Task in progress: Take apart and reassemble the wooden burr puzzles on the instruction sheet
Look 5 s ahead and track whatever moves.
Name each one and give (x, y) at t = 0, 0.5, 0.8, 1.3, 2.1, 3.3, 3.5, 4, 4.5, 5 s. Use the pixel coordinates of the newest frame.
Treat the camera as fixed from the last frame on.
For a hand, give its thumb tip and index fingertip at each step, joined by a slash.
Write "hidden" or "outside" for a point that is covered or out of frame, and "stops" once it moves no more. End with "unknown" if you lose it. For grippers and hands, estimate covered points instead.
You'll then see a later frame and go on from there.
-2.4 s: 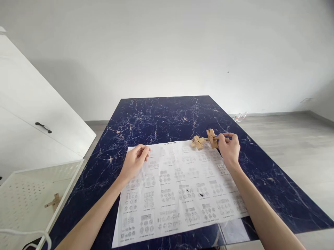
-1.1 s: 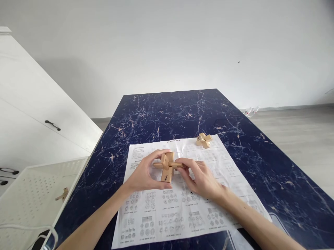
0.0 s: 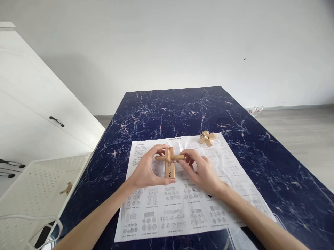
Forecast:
flat slotted wooden piece marked 3: (170, 168) (170, 167) (161, 152) (169, 161) (175, 171) (178, 192) (163, 160) (159, 164) (164, 172) (148, 164)
flat wooden piece with long slot: (171, 158) (169, 158) (160, 145) (167, 154) (178, 154) (182, 145) (180, 147) (177, 151) (173, 167) (147, 147)
flat wooden piece with notched slot: (168, 156) (176, 158) (188, 140) (180, 157) hidden (176, 157) (176, 157) (174, 159) (168, 169) (145, 152)
left hand: (176, 181)/(172, 148) (176, 183)/(172, 148) (168, 163)/(158, 137) (176, 175)/(168, 145) (181, 192)/(177, 152) (180, 184)/(194, 175) (169, 161)/(174, 163) (158, 153)/(157, 154) (181, 179)/(181, 156) (155, 148)/(147, 140)
right hand: (180, 162)/(180, 156) (178, 164)/(176, 163) (186, 151)/(186, 146) (180, 160)/(179, 148) (184, 155)/(182, 156) (190, 148)/(189, 151) (189, 147)/(187, 147) (185, 152)/(185, 154) (182, 157)/(185, 167) (181, 159)/(184, 168)

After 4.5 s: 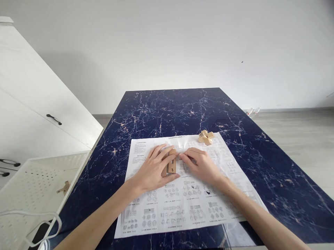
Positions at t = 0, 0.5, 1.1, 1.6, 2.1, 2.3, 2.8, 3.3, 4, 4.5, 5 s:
flat slotted wooden piece marked 3: (164, 169) (148, 161) (133, 154) stops
flat wooden piece with long slot: (172, 165) (147, 146) (138, 141) (143, 143) stops
flat wooden piece with notched slot: (168, 167) (145, 151) (133, 146) (139, 148) stops
pale notched wooden block: (206, 139) (206, 139) (206, 139) (205, 137) (195, 139) (183, 149) (171, 159) (172, 164) (173, 165) (173, 168) (170, 169)
pale notched wooden block: (204, 134) (204, 134) (204, 134) (203, 134) (196, 135) (183, 143) (170, 152) (172, 157) (173, 156) (173, 158) (172, 163)
pale notched wooden block: (208, 136) (208, 136) (208, 136) (209, 139) (198, 139) (181, 148) (173, 156) (175, 161) (177, 161) (176, 162) (177, 166)
left hand: (180, 176)/(181, 154) (155, 147)/(147, 138) (165, 155)/(158, 135) (173, 168)/(178, 164) (172, 167)/(177, 165) (175, 165)/(174, 150) (179, 168)/(174, 149) (180, 173)/(178, 156) (181, 175)/(178, 154) (180, 178)/(176, 153) (176, 178)/(181, 167)
right hand: (181, 155)/(184, 165) (181, 157)/(183, 166) (189, 149)/(187, 148) (200, 140)/(204, 131) (197, 142)/(199, 138) (192, 146)/(190, 146) (182, 157)/(180, 151) (181, 163)/(178, 162) (181, 165)/(180, 163) (181, 166)/(180, 163) (181, 170)/(177, 167)

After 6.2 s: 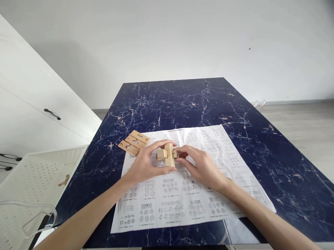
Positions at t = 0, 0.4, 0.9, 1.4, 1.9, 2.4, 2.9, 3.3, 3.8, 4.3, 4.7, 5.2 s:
pale notched wooden block: (169, 156) (166, 150) (157, 146) (156, 145) (155, 144) (156, 144) (157, 144) (158, 146) (156, 148) (155, 149) (142, 161) (124, 177)
pale notched wooden block: (165, 153) (172, 146) (180, 136) (165, 151) (175, 163) (168, 154) (164, 145) (164, 144) (162, 146) (160, 147) (158, 158) (128, 171)
pale notched wooden block: (166, 155) (161, 157) (180, 140) (173, 155) (175, 153) (184, 140) (174, 155) (171, 147) (167, 145) (165, 146) (164, 155) (132, 166)
left hand: (177, 171)/(176, 144) (174, 163)/(167, 137) (165, 152)/(159, 137) (169, 150)/(164, 155) (174, 169)/(177, 167) (172, 158)/(169, 155) (166, 144)/(163, 134) (172, 155)/(164, 135) (171, 156)/(166, 138) (172, 155)/(169, 138) (172, 162)/(164, 147) (139, 168)/(128, 158)
right hand: (177, 160)/(172, 157) (174, 161)/(171, 159) (188, 138)/(185, 144) (175, 155)/(176, 157) (177, 148)/(185, 159) (191, 135)/(196, 149) (178, 148)/(179, 152) (179, 151)/(177, 140) (180, 160)/(170, 143) (180, 160)/(169, 142) (179, 160)/(170, 148) (178, 160)/(170, 155)

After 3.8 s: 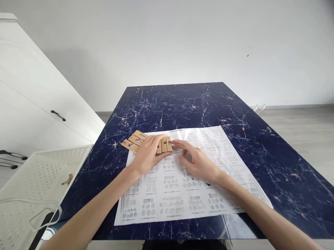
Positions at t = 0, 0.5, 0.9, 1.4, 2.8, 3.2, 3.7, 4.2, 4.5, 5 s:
pale notched wooden block: (159, 147) (157, 147) (145, 158) (127, 173) (121, 167) stops
pale notched wooden block: (164, 144) (162, 145) (160, 156) (131, 167) (126, 162) stops
pale notched wooden block: (169, 144) (167, 144) (165, 153) (135, 163) (132, 158) stops
left hand: (172, 154)/(168, 137) (173, 153)/(171, 137) (174, 159)/(166, 146) (142, 165)/(132, 155) (116, 172)/(114, 170) (116, 177)/(117, 173) (114, 181)/(116, 177) (114, 180)/(116, 176) (114, 178)/(115, 174) (117, 152)/(121, 146)
right hand: (181, 157)/(171, 142) (181, 158)/(170, 141) (180, 158)/(172, 146) (179, 158)/(171, 152) (228, 190)/(218, 193) (225, 190)/(215, 188) (227, 192)/(218, 188) (226, 189)/(218, 185) stops

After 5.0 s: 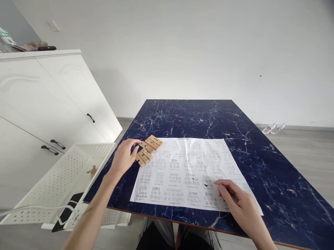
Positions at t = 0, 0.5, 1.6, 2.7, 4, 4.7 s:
flat slotted wooden piece marked 3: (147, 147) (147, 147) (162, 151) (181, 182) (183, 186) (184, 178)
flat wooden piece with long slot: (156, 141) (155, 140) (166, 141) (182, 166) (169, 161) (173, 165)
flat wooden piece with notched slot: (151, 144) (152, 143) (164, 145) (181, 174) (187, 171) (187, 171)
left hand: (138, 147)/(141, 144) (142, 147)/(145, 140) (157, 153)/(165, 145) (179, 166)/(178, 162) (170, 168)/(171, 165) (171, 172)/(173, 167)
right hand: (218, 187)/(214, 186) (218, 186)/(214, 185) (219, 186)/(213, 184) (190, 188)/(185, 179) (188, 190)/(185, 185) (183, 183)/(185, 179)

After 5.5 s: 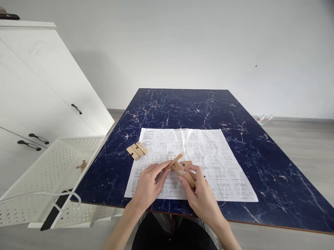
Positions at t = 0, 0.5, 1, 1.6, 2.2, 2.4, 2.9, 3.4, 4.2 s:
flat slotted wooden piece marked 3: (184, 175) (185, 174) (185, 174) (187, 175) (175, 161) (175, 161) (173, 160) (172, 160) (168, 161)
flat wooden piece with notched slot: (186, 165) (186, 165) (186, 165) (186, 165) (186, 165) (186, 165) (186, 165) (183, 167) (180, 170)
left hand: (170, 171)/(173, 161) (171, 173)/(175, 158) (171, 174)/(177, 159) (171, 174)/(177, 160) (168, 171)/(174, 158) (169, 172)/(176, 160) (171, 172)/(176, 162) (170, 171)/(176, 163) (164, 168)/(168, 159)
right hand: (182, 177)/(183, 174) (182, 176)/(184, 172) (181, 175)/(186, 173) (180, 175)/(186, 175) (179, 172)/(182, 175) (179, 173)/(182, 175) (177, 172)/(180, 173) (175, 172)/(178, 175) (185, 170)/(185, 165)

